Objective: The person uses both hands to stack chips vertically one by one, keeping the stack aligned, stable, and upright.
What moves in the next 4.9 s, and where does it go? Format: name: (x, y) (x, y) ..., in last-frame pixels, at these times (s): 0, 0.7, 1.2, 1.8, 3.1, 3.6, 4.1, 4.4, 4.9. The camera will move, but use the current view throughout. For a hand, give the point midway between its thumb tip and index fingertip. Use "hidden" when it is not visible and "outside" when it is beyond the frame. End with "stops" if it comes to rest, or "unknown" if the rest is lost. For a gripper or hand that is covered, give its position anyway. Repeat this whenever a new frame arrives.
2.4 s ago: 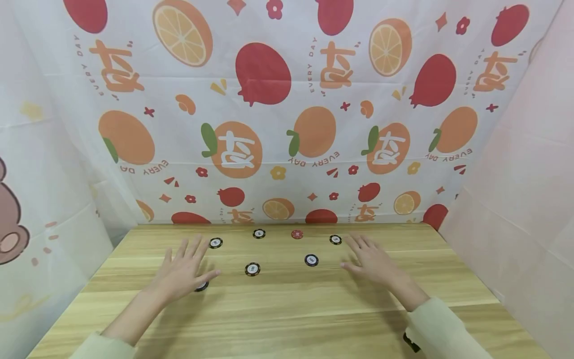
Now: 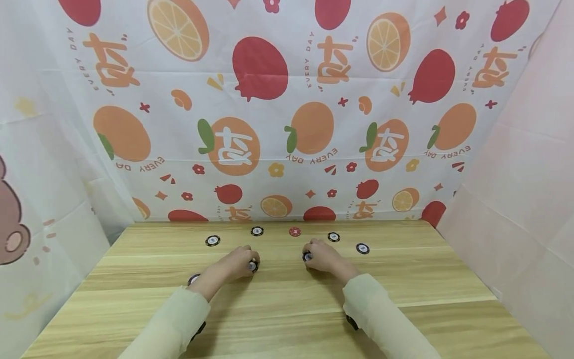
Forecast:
dark purple poker chip: (307, 256) (306, 256) (305, 258) (298, 265) (280, 285) stops
right hand: (290, 259) (288, 260) (286, 264) (279, 272) (261, 292) stops

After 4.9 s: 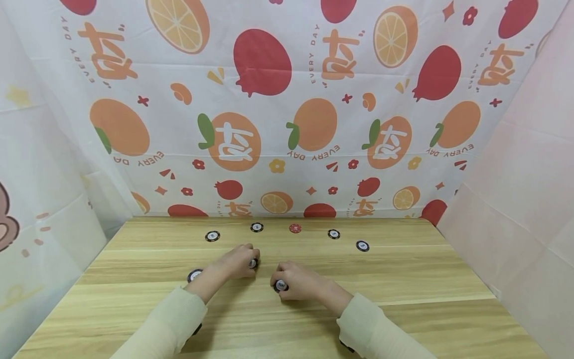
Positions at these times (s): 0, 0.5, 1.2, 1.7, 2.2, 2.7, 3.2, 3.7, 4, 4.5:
black and white poker chip: (254, 263) (255, 264) (260, 266) (271, 271) (280, 278) (284, 283) stops
left hand: (239, 269) (240, 269) (247, 272) (257, 277) (265, 283) (267, 287) stops
right hand: (261, 291) (261, 291) (260, 289) (281, 263) (314, 245) (337, 241) (345, 246) stops

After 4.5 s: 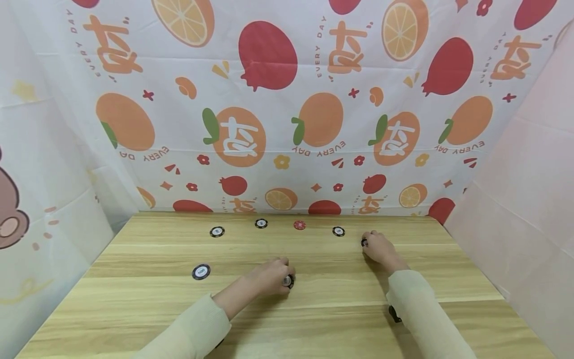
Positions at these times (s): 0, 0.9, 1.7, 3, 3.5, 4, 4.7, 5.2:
dark purple poker chip: (365, 242) (364, 243) (364, 243) (323, 258) (307, 268) (298, 274) (284, 279) (283, 279)
left hand: (274, 286) (272, 285) (271, 284) (272, 284) (271, 283) (269, 279) (257, 273) (233, 259)
right hand: (351, 245) (350, 244) (348, 246) (305, 260) (288, 272) (278, 278) (266, 283) (264, 284)

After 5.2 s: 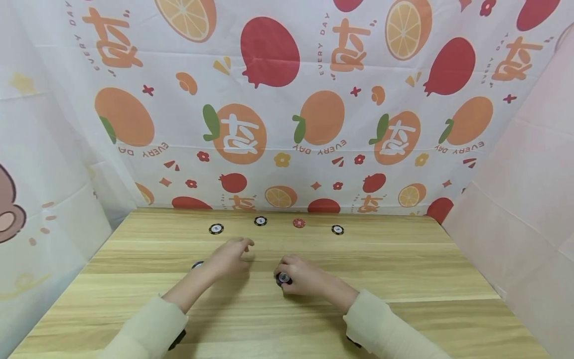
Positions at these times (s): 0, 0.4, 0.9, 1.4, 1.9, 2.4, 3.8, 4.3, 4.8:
dark purple poker chip: (197, 265) (202, 266) (208, 266) (207, 266) (208, 266) (213, 263) (260, 266) (280, 269) (288, 275)
right hand: (263, 282) (264, 283) (263, 284) (264, 284) (264, 285) (263, 284) (267, 280) (290, 257) (316, 238)

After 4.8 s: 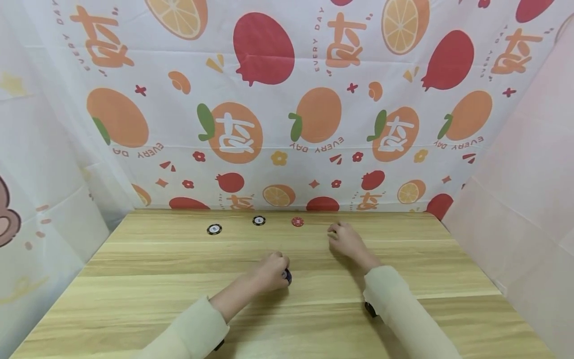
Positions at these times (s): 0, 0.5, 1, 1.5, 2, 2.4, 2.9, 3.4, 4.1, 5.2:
black and white poker chip: (335, 229) (335, 229) (334, 229) (332, 229) (334, 232) (332, 235) (324, 238) (318, 240) (310, 247) (282, 273)
left hand: (269, 278) (270, 280) (272, 279) (273, 283) (273, 284) (273, 284) (273, 284) (273, 285) (273, 287) (218, 242)
right hand: (315, 237) (319, 230) (318, 229) (317, 230) (319, 234) (315, 239) (307, 241) (300, 242) (291, 250) (264, 276)

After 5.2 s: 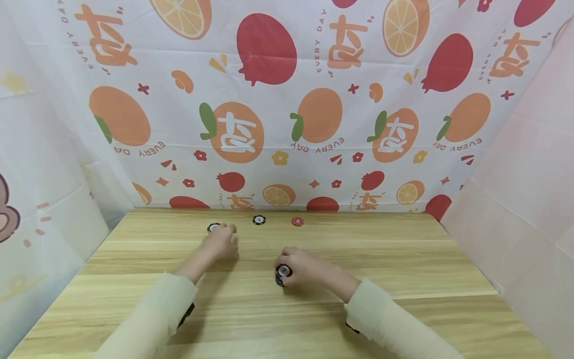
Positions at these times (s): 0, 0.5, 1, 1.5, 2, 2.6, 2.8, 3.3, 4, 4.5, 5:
black and white poker chip: (213, 227) (215, 227) (218, 227) (221, 226) (247, 230) (262, 245) (264, 249) (268, 254) (283, 268) (285, 272) (285, 274)
left hand: (218, 241) (197, 225) (201, 227) (204, 228) (234, 231) (249, 247) (251, 251) (255, 257) (269, 271) (270, 275) (272, 277)
right hand: (264, 275) (264, 278) (264, 279) (264, 279) (263, 281) (262, 282) (263, 281) (263, 281) (280, 271) stops

